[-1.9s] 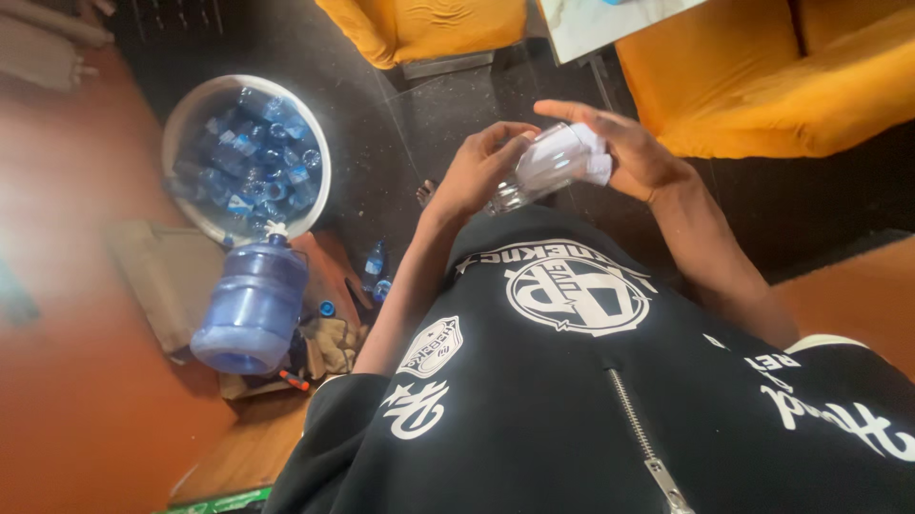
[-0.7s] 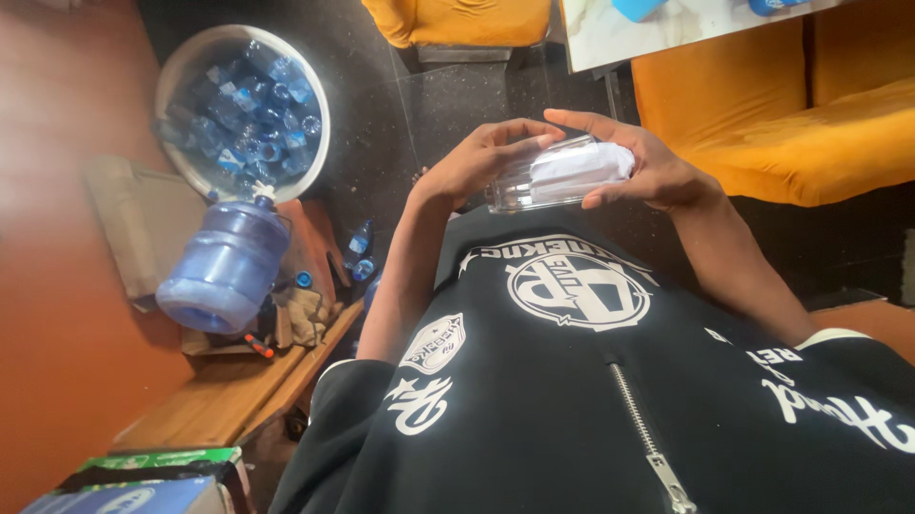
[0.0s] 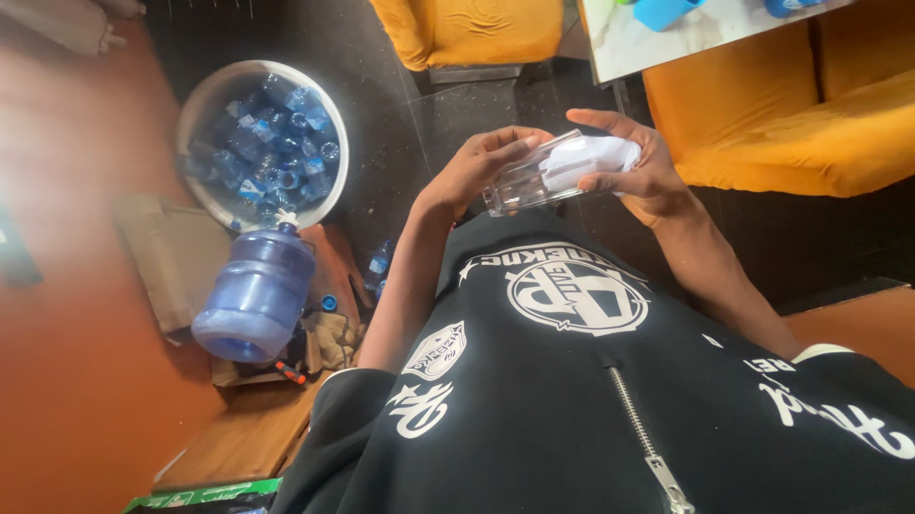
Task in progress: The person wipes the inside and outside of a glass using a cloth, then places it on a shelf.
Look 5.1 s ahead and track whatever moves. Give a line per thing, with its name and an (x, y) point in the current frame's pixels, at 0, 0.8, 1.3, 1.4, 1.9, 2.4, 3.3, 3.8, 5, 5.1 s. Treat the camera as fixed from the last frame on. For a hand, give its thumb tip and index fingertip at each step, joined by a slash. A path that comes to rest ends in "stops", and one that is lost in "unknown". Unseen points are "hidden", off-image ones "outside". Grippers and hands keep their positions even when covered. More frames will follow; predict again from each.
clear drinking glass: (538, 173) (529, 157) (548, 156) (546, 162) (570, 143) (566, 147) (479, 59) outside outside outside
white cloth: (589, 160) (648, 144) (604, 125) (603, 136) (661, 72) (588, 88) outside outside (404, 8) outside
left hand: (530, 142)/(548, 141) (511, 128)/(530, 130) (540, 129)/(543, 127) (547, 132)/(549, 129) (552, 115)/(563, 114) (554, 124)/(565, 121) (475, 67)/(441, 22) (319, 17)/outside (346, 4)/outside (352, 12)/outside
right hand: (586, 190)/(575, 121) (656, 163)/(680, 118) (609, 152)/(633, 99) (592, 159)/(600, 114) (688, 91)/(705, 55) (603, 131)/(578, 95) (523, 24)/outside (295, 78)/outside (366, 30)/(401, 7) (323, 35)/outside

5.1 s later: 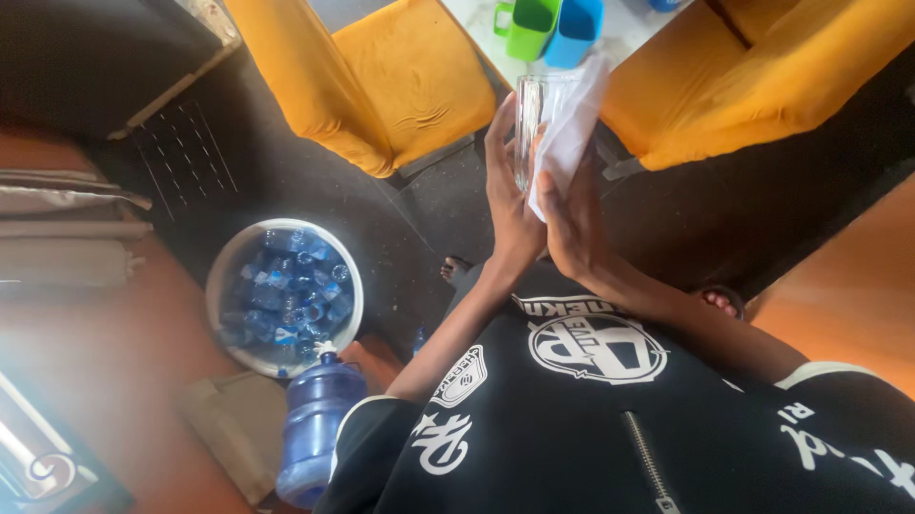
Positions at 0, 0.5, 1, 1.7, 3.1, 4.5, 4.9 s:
clear drinking glass: (540, 131) (553, 127) (594, 108) (596, 160) (596, 157) (602, 137) (606, 159)
white cloth: (570, 131) (581, 127) (614, 109) (609, 162) (604, 166) (614, 137) (617, 163)
left hand: (557, 153)/(508, 100) (555, 139)/(521, 107) (572, 129)/(548, 85) (615, 155)/(599, 138) (597, 178)/(590, 162) (618, 147)/(591, 136) (614, 180)/(600, 164)
right hand: (544, 181)/(567, 119) (592, 127)/(586, 87) (618, 111)/(606, 67) (613, 120)/(552, 134) (566, 199)/(586, 140) (583, 189)/(578, 126) (588, 216)/(577, 145)

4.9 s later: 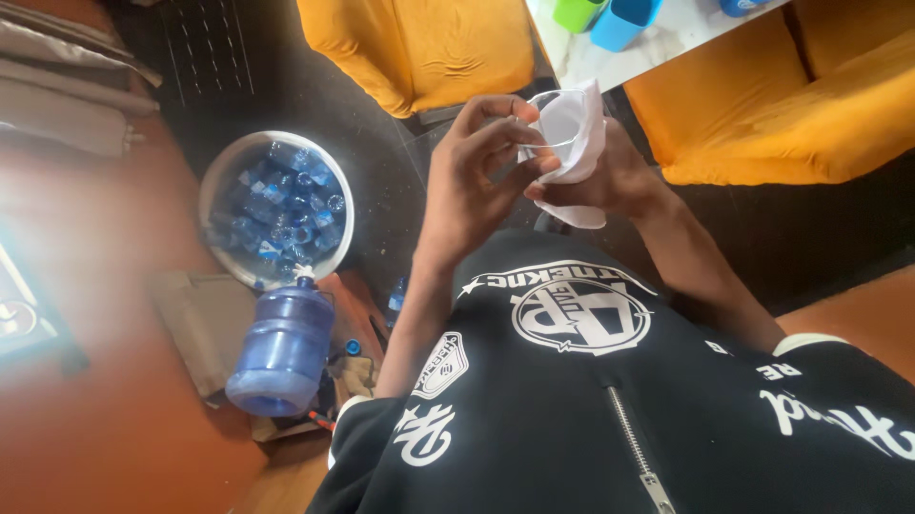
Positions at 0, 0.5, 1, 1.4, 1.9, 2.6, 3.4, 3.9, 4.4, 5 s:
clear drinking glass: (558, 137) (606, 197) (574, 196) (576, 180) (643, 202) (561, 166) (565, 187) (552, 165) (539, 147) (539, 150)
white cloth: (575, 146) (621, 194) (582, 221) (584, 196) (649, 216) (585, 180) (576, 196) (566, 188) (555, 174) (537, 139)
left hand: (552, 162)/(540, 140) (560, 193)/(562, 180) (558, 193)/(559, 171) (558, 192)/(571, 168) (617, 194)/(626, 166) (563, 164)/(542, 158) (528, 182)/(528, 166) (539, 157)/(529, 137) (528, 121)/(532, 116) (504, 96)/(524, 91)
right hand: (533, 196)/(538, 115) (643, 235)/(542, 180) (572, 249)/(543, 182) (544, 209)/(592, 173) (676, 256)/(596, 235) (556, 213)/(546, 178) (593, 233)/(523, 211) (556, 209)/(526, 171) (531, 192)/(552, 149) (540, 142)/(627, 65)

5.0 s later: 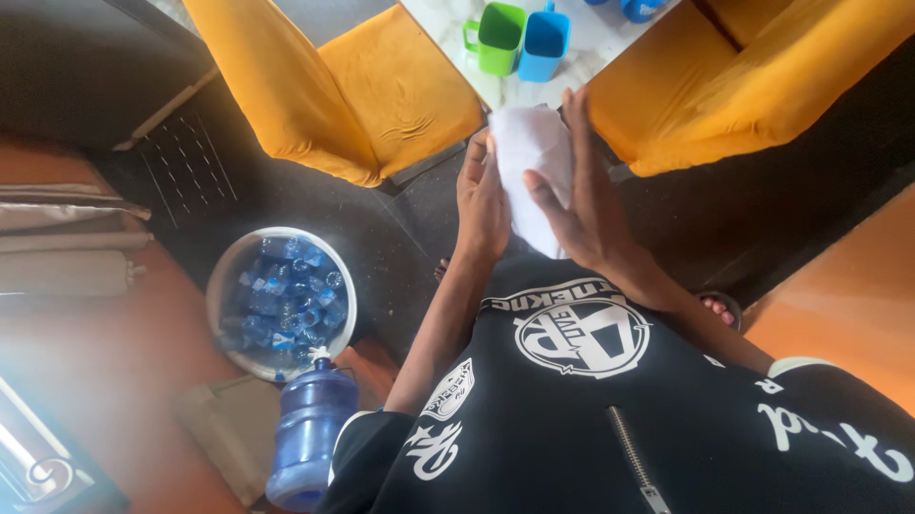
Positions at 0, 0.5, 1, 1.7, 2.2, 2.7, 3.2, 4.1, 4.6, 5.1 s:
clear drinking glass: (533, 181) (533, 183) (523, 242) (502, 203) (485, 170) (489, 163) (488, 169) (500, 150) (517, 156) (499, 164)
white cloth: (532, 171) (518, 157) (528, 221) (504, 172) (506, 159) (514, 168) (526, 146) (531, 120) (647, 18) (527, 153)
left hand: (493, 143)/(508, 135) (491, 163)/(515, 139) (490, 194)/(517, 171) (468, 173)/(482, 167) (491, 169)/(474, 140) (474, 155)/(469, 146) (508, 195)/(490, 166) (481, 155)/(471, 133) (499, 172)/(459, 135) (513, 175)/(461, 128)
right hand: (536, 173)/(592, 94) (514, 154)/(514, 66) (530, 205)/(526, 176) (513, 172)/(524, 166) (525, 150)/(534, 149) (520, 191)/(528, 175) (558, 135)/(537, 145) (559, 157)/(562, 121) outside (542, 207)/(524, 153)

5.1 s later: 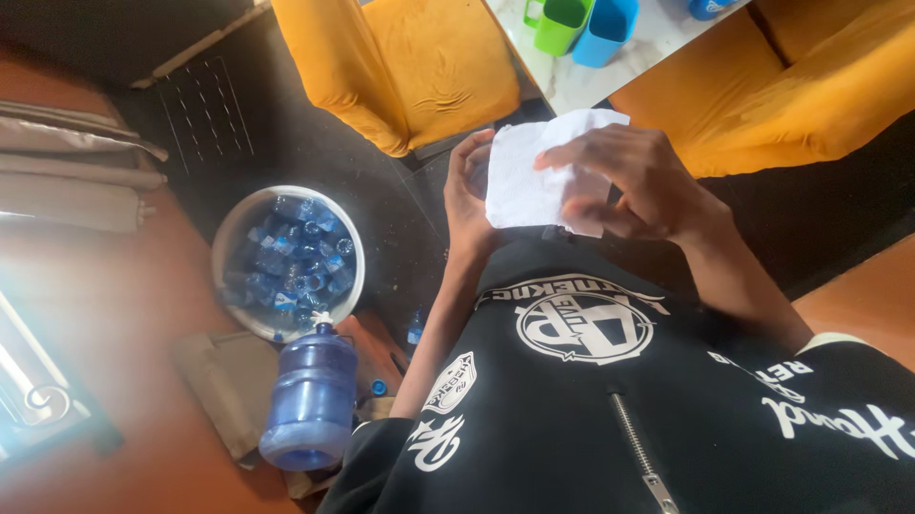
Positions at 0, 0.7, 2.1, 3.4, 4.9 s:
clear drinking glass: (522, 174) (525, 182) (538, 177) (539, 196) hidden
white cloth: (550, 171) (538, 182) (586, 176) (575, 193) (559, 186)
left hand: (534, 187)/(489, 134) (539, 199)/(491, 134) (531, 200)/(497, 128) (533, 192)/(507, 142) (507, 162)/(504, 160)
right hand: (558, 226)/(548, 170) (544, 219)/(543, 149) (588, 158)/(526, 176) (588, 175)/(530, 223) (560, 237)/(537, 218)

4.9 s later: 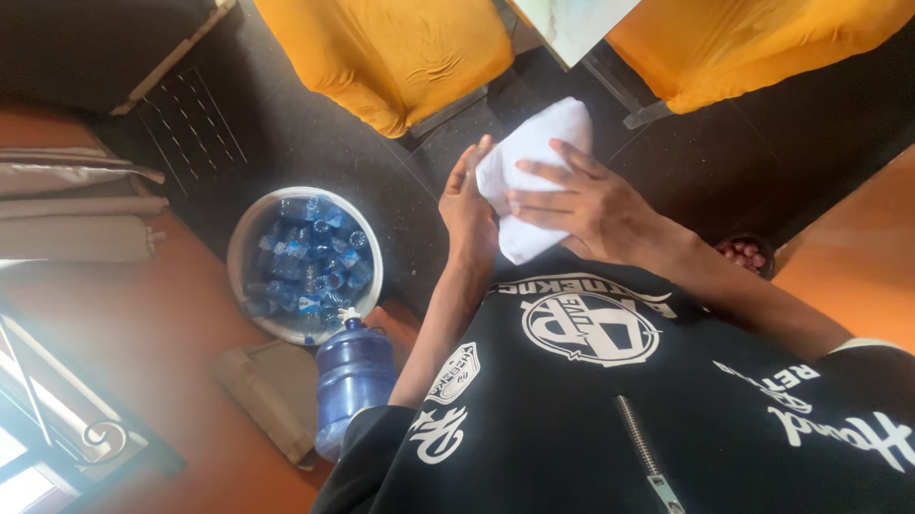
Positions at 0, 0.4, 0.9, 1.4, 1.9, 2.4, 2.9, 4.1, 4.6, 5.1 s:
clear drinking glass: hidden (497, 130) (495, 106) (526, 104) (465, 121) (432, 129) (439, 102) (439, 126) (460, 130) (445, 136)
white cloth: (535, 174) (574, 148) (550, 116) (560, 81) (508, 89) (499, 132) (477, 135) (481, 141) (554, 57) (478, 154)
left hand: (481, 154)/(480, 149) (456, 144)/(467, 121) (459, 132)/(472, 106) (527, 140)/(498, 104) (475, 149)/(452, 128) (432, 154)/(411, 135) (437, 155)/(466, 130) (439, 147)/(470, 120) (484, 150)/(462, 120) (480, 167)/(468, 134)
right hand: (546, 226)/(517, 212) (583, 182)/(555, 164) (574, 127)/(549, 104) (602, 78)/(562, 60) (528, 109)/(498, 105) (534, 154)/(498, 133) (496, 181)/(495, 154) (503, 202)/(479, 160) (594, 73)/(561, 73) (497, 160)/(485, 143)

